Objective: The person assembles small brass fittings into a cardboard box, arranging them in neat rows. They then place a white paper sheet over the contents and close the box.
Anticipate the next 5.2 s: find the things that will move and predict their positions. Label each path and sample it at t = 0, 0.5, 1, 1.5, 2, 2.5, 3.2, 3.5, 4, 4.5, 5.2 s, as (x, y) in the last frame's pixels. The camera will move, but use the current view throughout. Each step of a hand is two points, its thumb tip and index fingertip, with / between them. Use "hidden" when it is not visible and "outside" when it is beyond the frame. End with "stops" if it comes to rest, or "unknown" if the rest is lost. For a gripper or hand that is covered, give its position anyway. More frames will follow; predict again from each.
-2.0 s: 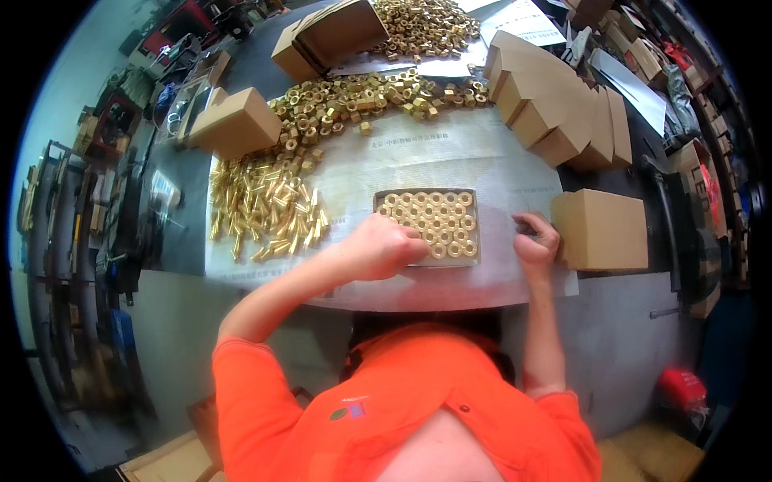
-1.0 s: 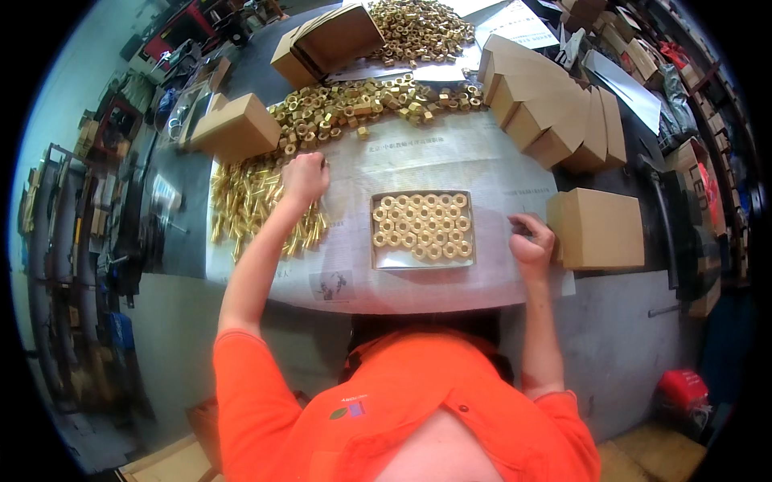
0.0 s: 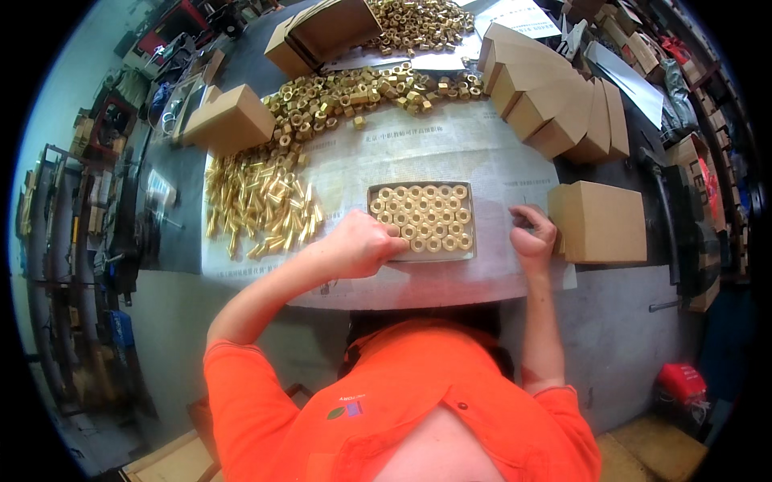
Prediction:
brown cardboard box lid: (230, 120) (230, 120) (230, 120) (230, 120) (230, 120) (230, 120) (230, 120) (230, 120) (230, 120) (230, 120) (389, 167)
brass hex nut: hidden hidden (330, 157) (337, 162) (351, 181) (388, 246) (389, 245) (389, 240) (389, 244) hidden hidden
left hand: (388, 254)/(394, 250) (339, 164)/(345, 154) (331, 165)/(325, 157) (345, 168)/(337, 157) (348, 187)/(346, 179) (383, 253)/(383, 249) (384, 253)/(388, 250) (386, 247)/(380, 248) (351, 222)/(362, 214) (193, 149)/(188, 140) (317, 180)/(314, 151)
right hand: (520, 229)/(514, 212) (523, 230)/(518, 214) (522, 229)/(516, 213) (521, 228)/(516, 213) (520, 227)/(514, 212) (520, 227)/(515, 212) (517, 229)/(513, 214) (516, 224)/(512, 207) (506, 178)/(490, 152) (279, 133)/(257, 128) (492, 160)/(452, 135)

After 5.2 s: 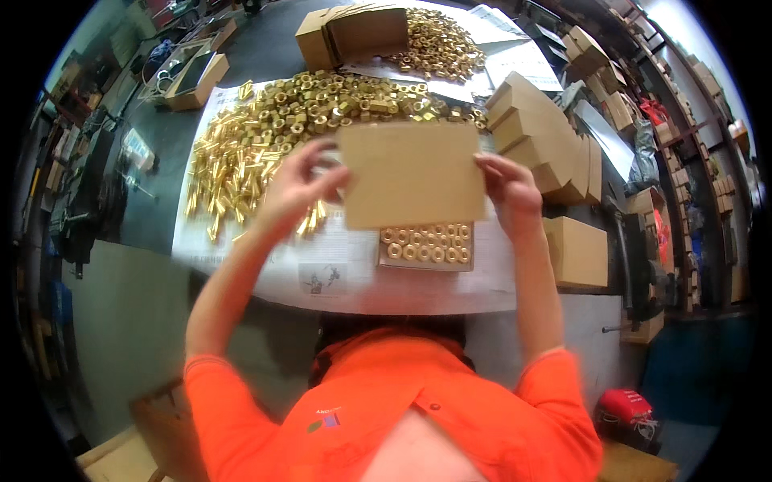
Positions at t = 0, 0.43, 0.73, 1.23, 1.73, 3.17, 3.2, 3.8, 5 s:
brown cardboard box lid: (411, 175) (438, 222) (426, 224) (426, 226) (424, 227) (414, 266) (414, 268) (415, 292) (589, 245)
left hand: (341, 173)/(335, 144) (410, 196)/(393, 182) (382, 198)/(372, 195) (391, 200)/(378, 190) (391, 199)/(377, 191) (400, 300)/(408, 295) (403, 296)/(410, 289) (407, 314)/(401, 291) (583, 195)/(573, 182)
right hand: (505, 186)/(471, 159) (490, 258)/(472, 222) (464, 257)/(447, 217) (462, 255)/(444, 219) (471, 245)/(448, 218) (450, 284)/(431, 240) (450, 288)/(433, 241) (454, 286)/(431, 259) (619, 267)/(634, 237)

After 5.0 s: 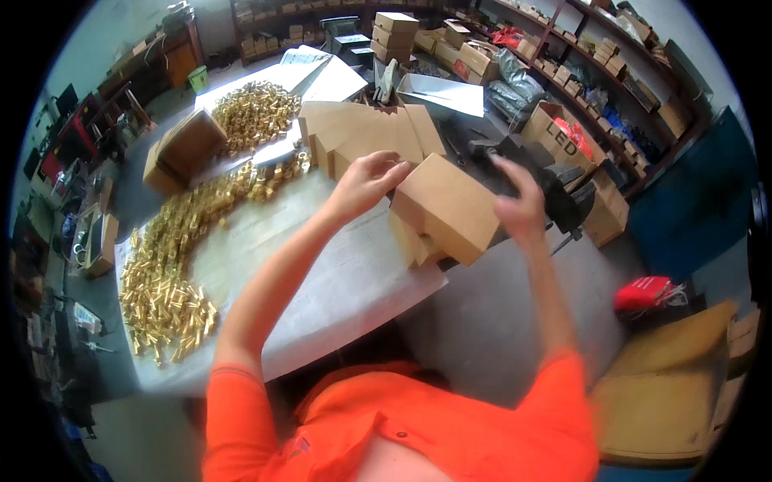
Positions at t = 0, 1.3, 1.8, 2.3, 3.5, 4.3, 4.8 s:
open brown cardboard box: (425, 129) (426, 134) (432, 128) (452, 136) (263, 275) stops
left hand: (408, 168)/(402, 161) (371, 183)/(371, 174) (426, 175)/(426, 144) (421, 174)/(422, 153) (236, 234)/(232, 232) (296, 267)/(292, 260) (294, 266)/(290, 260)
right hand: (494, 205)/(493, 167) (454, 158)/(436, 154) (460, 153)/(446, 146) (477, 152)/(469, 147) (336, 305)/(315, 295) (331, 319)/(316, 303) (368, 348)/(335, 340)

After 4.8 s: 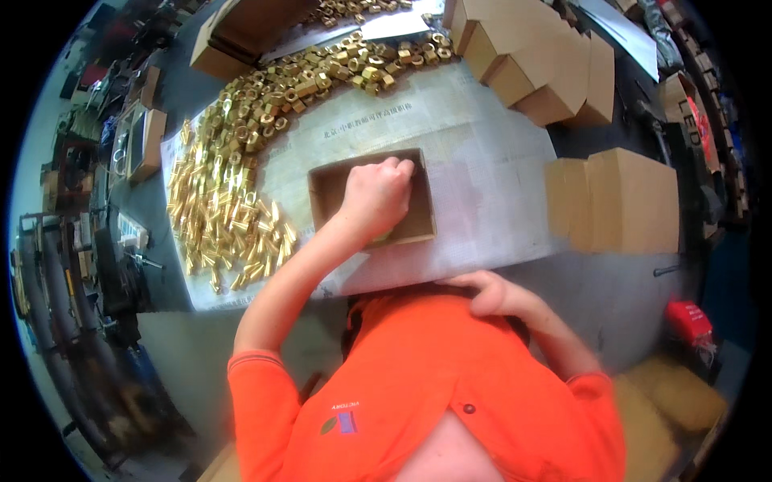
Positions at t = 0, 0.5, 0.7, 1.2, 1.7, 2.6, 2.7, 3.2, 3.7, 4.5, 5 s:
brass hex nut: hidden hidden hidden hidden (366, 89) (386, 132) (388, 137) (402, 168) stops
brass hex nut: hidden hidden hidden hidden hidden (380, 100) (380, 100) (380, 100) (358, 97) (383, 178) (387, 172)
left hand: (406, 185)/(402, 175) (409, 181)/(407, 174) (412, 184)/(411, 177) (371, 92)/(361, 91) (377, 96)/(371, 92) (401, 184)/(393, 178) (401, 183)/(395, 178) (378, 115)/(370, 107) (358, 117)/(356, 106) (377, 185)/(372, 181) (385, 185)/(382, 179)
right hand: (473, 308)/(438, 285) (488, 253)/(459, 204) (453, 194)/(426, 145) (429, 179)/(399, 154) (427, 173)/(401, 149) (423, 168)/(399, 148) stops

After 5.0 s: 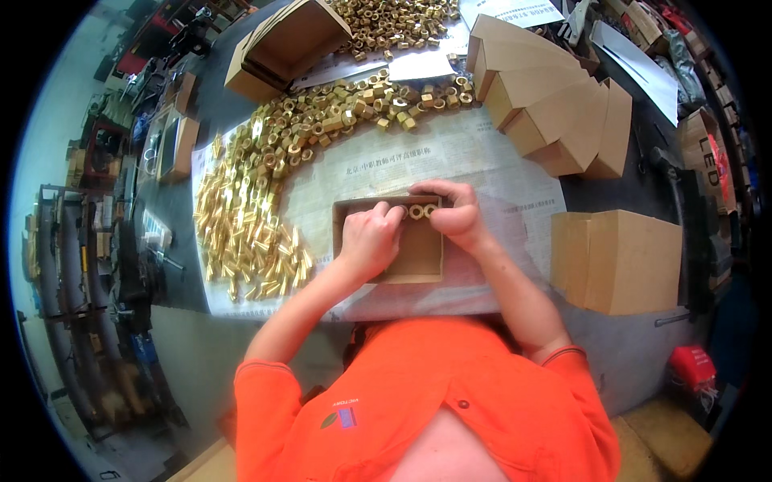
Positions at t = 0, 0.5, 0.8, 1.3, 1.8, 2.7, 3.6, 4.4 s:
brass hex nut: hidden hidden hidden hidden hidden hidden (338, 121) (334, 158)
left hand: (400, 224)/(398, 218) (397, 227)/(400, 217) (397, 227)/(399, 220) (394, 226)/(399, 218) (388, 124)/(376, 125) (381, 229)/(377, 223) (337, 132)/(328, 125) (335, 168)/(331, 151)

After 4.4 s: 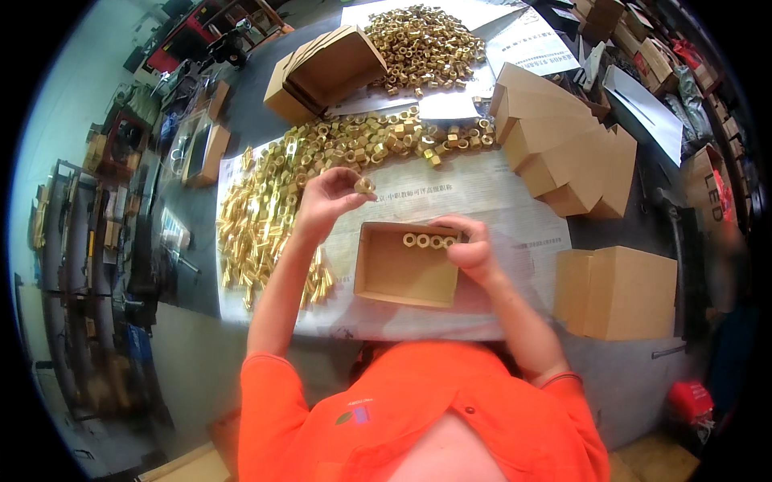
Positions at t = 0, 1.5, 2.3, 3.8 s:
brass hex nut: (364, 186) (393, 238) stops
left hand: (364, 195)/(362, 179) (385, 253)/(386, 249) (392, 251)/(391, 246) (365, 199)/(360, 197)

